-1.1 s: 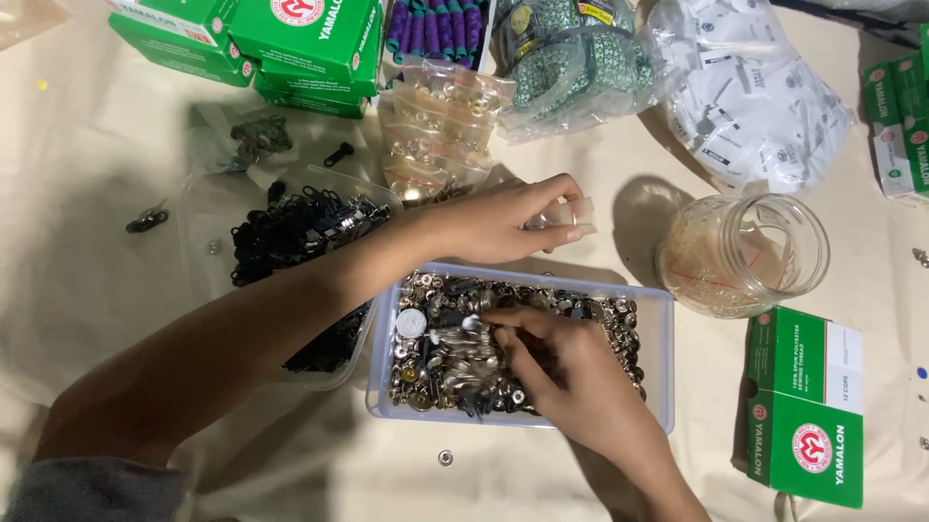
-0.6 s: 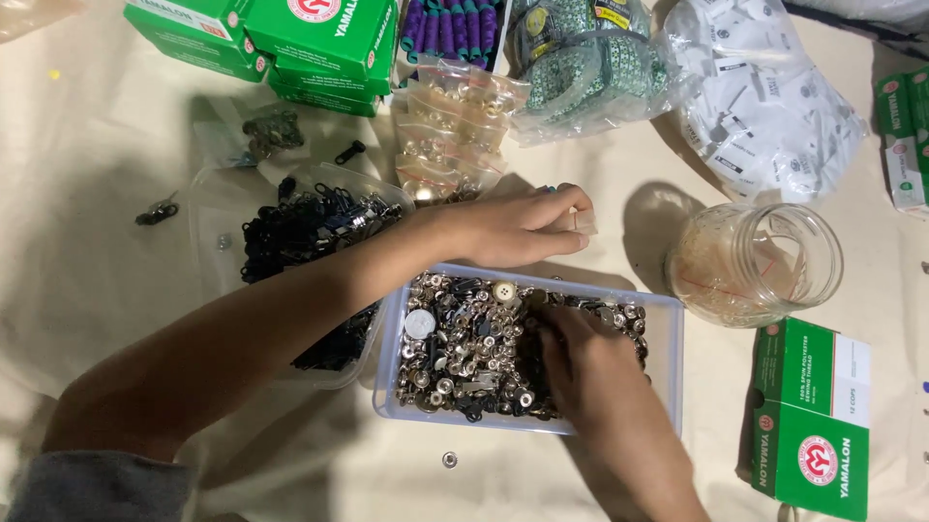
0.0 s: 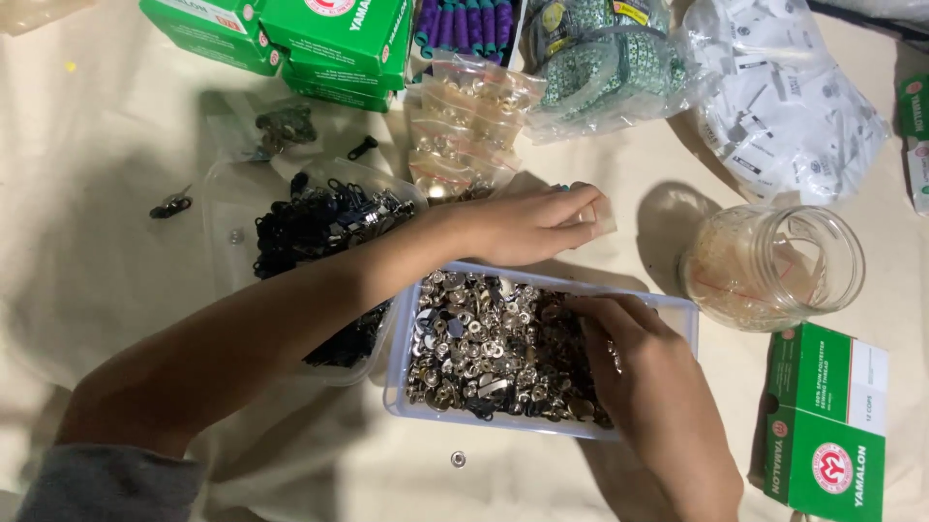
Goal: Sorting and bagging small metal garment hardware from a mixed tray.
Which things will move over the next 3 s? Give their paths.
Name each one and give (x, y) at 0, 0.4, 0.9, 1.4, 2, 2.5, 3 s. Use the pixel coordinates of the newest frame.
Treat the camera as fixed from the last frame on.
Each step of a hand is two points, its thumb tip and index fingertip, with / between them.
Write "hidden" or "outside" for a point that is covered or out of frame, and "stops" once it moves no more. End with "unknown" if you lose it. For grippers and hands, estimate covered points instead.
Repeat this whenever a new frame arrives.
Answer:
right hand: (584, 330)/(569, 304) (560, 328)/(549, 314) (533, 332)/(505, 299) (520, 339)/(497, 311) (553, 339)/(537, 319) (496, 379)/(514, 326) (517, 353)/(513, 327)

